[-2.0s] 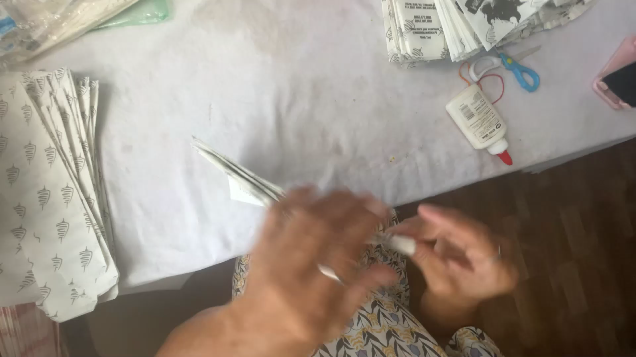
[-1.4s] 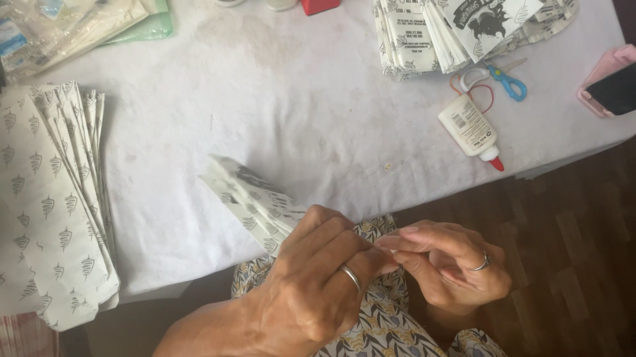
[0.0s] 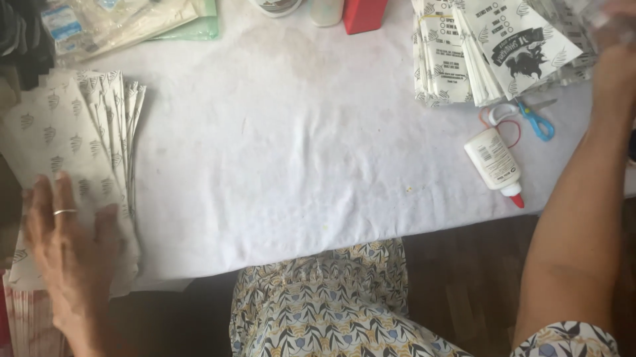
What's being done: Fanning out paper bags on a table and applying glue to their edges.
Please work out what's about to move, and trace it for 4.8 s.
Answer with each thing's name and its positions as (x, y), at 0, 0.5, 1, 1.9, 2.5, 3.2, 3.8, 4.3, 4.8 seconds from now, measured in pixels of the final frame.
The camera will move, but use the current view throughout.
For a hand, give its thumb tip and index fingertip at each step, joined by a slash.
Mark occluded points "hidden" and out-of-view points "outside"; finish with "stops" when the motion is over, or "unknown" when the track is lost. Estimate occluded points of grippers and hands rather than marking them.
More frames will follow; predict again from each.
white patterned tapered paper bag: hidden (241, 151) (349, 130) (346, 141) (344, 143) (347, 152) (390, 121) stops
white patterned tapered paper bag: hidden (197, 161) (234, 148) (238, 155) (238, 155) (238, 155) (331, 129) (337, 138) (339, 139)
white patterned tapered paper bag: hidden (206, 163) (260, 152) (260, 163) stops
left hand: (107, 202)/(59, 172) (278, 182)/(244, 146) (265, 175)/(250, 137) (353, 237)/(350, 233) (355, 234)/(350, 234) (339, 237)/(351, 232) (342, 218)/(366, 194) (348, 229)/(350, 215) (347, 219)/(346, 219)
right hand: (595, 20)/(602, 12) (518, 120)/(521, 93) (354, 222)/(350, 201) (360, 239)/(362, 230) (363, 234)/(364, 232) (378, 230)/(362, 226) (398, 199)/(390, 186) (362, 225)/(360, 216) (360, 216)/(364, 215)

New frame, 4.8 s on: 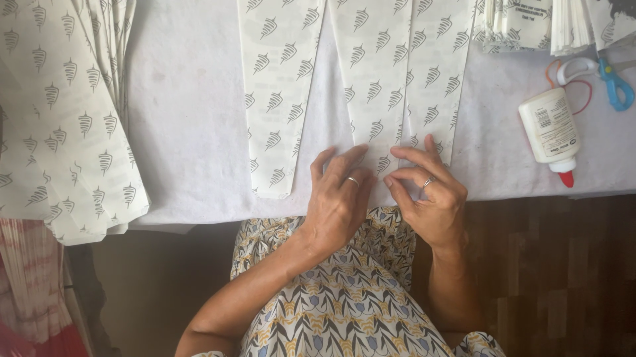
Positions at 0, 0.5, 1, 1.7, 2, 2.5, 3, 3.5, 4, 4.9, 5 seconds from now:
white patterned tapered paper bag: (375, 79) (374, 71) (384, 62) (382, 60) (386, 63) stops
white patterned tapered paper bag: (277, 92) (277, 92) (277, 92) (293, 63) (325, 60) (321, 68) (322, 66) (321, 65) (329, 68) stops
white patterned tapered paper bag: hidden hidden hidden hidden hidden hidden hidden hidden (202, 67) (193, 86) (193, 86)
left hand: (369, 178)/(368, 177) (361, 178)/(383, 159) (372, 166)/(392, 143) (307, 154)/(318, 133) (344, 141)/(344, 114) (336, 173)/(334, 158) (333, 164)/(329, 161) (122, 149)/(124, 135) (293, 126)/(278, 87) (292, 171)/(293, 143) (291, 172)/(294, 146)
right hand: (385, 175)/(390, 175) (421, 173)/(421, 152) (427, 164)/(435, 141) (381, 169)/(379, 152) (380, 169)/(379, 151) (347, 173)/(346, 161) (345, 162)/(350, 164) (345, 161)/(338, 153) (352, 168)/(335, 152) (350, 166)/(334, 148) (347, 166)/(330, 149)

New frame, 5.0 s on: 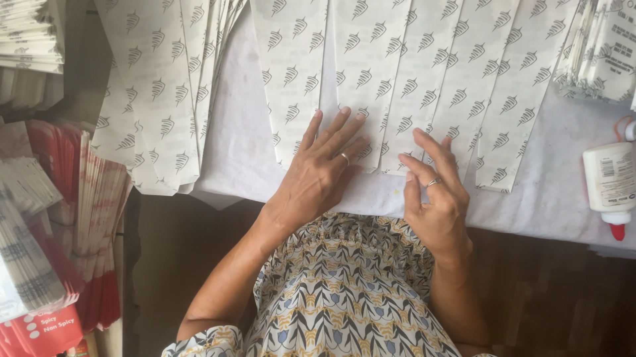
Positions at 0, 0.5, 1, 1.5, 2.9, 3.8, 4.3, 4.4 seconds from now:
white patterned tapered paper bag: (292, 69) (292, 69) (292, 69) (306, 68) (305, 66) (299, 67) (301, 59) (301, 59)
white patterned tapered paper bag: hidden hidden hidden hidden hidden (167, 75) (175, 44) (243, 45)
left hand: (356, 168)/(367, 143) (345, 173)/(348, 165) (342, 163)/(348, 158) (304, 143)/(316, 122) (312, 164)/(304, 158) (205, 131)/(164, 102) (185, 111)/(183, 102) (253, 124)/(249, 109)
right hand: (413, 172)/(402, 153) (361, 178)/(362, 170) (359, 168)/(364, 164) (365, 166)/(360, 153) (318, 163)/(322, 160) (322, 158)/(323, 147) stops

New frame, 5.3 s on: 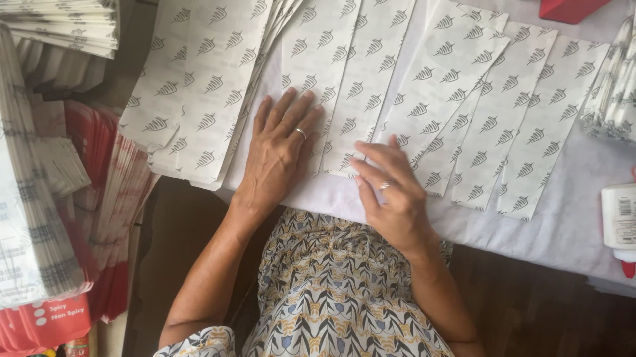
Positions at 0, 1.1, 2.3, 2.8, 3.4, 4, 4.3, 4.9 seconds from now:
white patterned tapered paper bag: (432, 89) (408, 89) stops
white glue bottle with red tip: (620, 218) (620, 218) (620, 218) (620, 218) (620, 218) (625, 216) outside (572, 235)
left hand: (316, 133)/(321, 109) (355, 168)/(365, 137) (284, 166)/(284, 145) (286, 159)/(281, 156) (287, 160)/(296, 149) (505, 212)/(516, 203) (501, 193)/(501, 209) (499, 220)/(515, 199)
right hand: (360, 175)/(350, 164) (374, 187)/(379, 157) (303, 172)/(304, 161) (302, 163)/(308, 165) (318, 167)/(314, 160) (627, 234)/outside outside (549, 237)/(593, 237)

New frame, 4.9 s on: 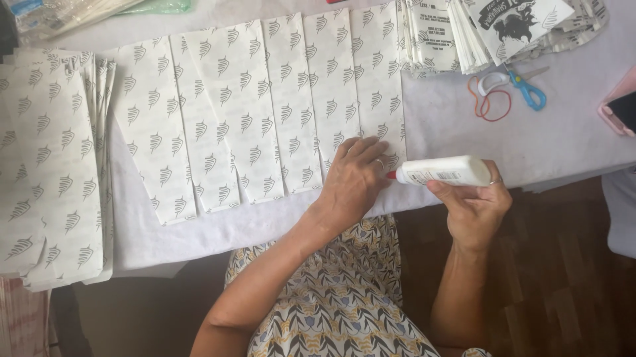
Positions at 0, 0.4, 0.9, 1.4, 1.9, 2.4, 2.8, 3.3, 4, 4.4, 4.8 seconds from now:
white glue bottle with red tip: (444, 172) (441, 171) (440, 171) (469, 171) (478, 168) (429, 170) (399, 174) (417, 175) (430, 175) (378, 169) (346, 175)
left hand: (386, 185)/(387, 162) (387, 185)/(387, 161) (388, 182)/(384, 164) (382, 172)/(385, 163) (377, 163)/(385, 162) (340, 181)/(340, 172) (345, 196)/(341, 172) (339, 179)/(341, 171) (289, 171)/(301, 172) (298, 197)/(294, 187) (301, 200)/(295, 181)
right hand: (431, 181)/(460, 166) (427, 179)/(457, 165) (429, 177)/(454, 166) (459, 175)/(483, 168) (470, 173)/(500, 158) (422, 177)/(450, 159) (388, 183)/(413, 166) (409, 182)/(438, 165) (423, 183)/(443, 166) (370, 181)/(393, 155) (335, 187)/(353, 162)

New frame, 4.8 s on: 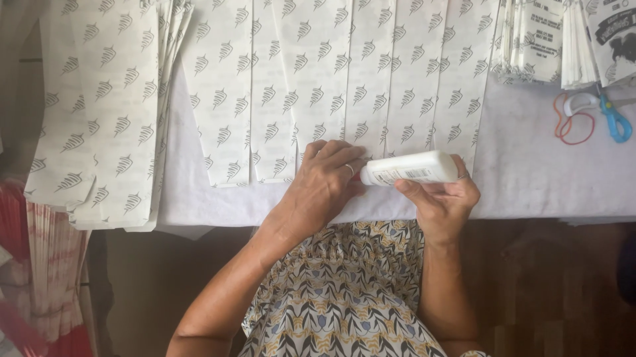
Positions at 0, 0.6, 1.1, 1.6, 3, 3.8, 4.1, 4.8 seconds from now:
white glue bottle with red tip: (410, 170) (413, 174) (453, 171) (370, 171) (377, 162) (358, 166) (314, 167) (299, 171)
left hand: (362, 187)/(362, 167) (356, 170)/(363, 169) (302, 166)/(302, 180) (315, 191)/(311, 175) (263, 178)/(262, 176) (267, 184)/(263, 172) (256, 173)/(261, 171) (216, 189)/(212, 179)
right hand: (396, 181)/(423, 158) (405, 182)/(428, 162) (443, 180)/(468, 163) (361, 184)/(383, 157) (371, 171)/(400, 144) (352, 176)/(372, 151) (310, 177)/(324, 155) (296, 182)/(310, 159)

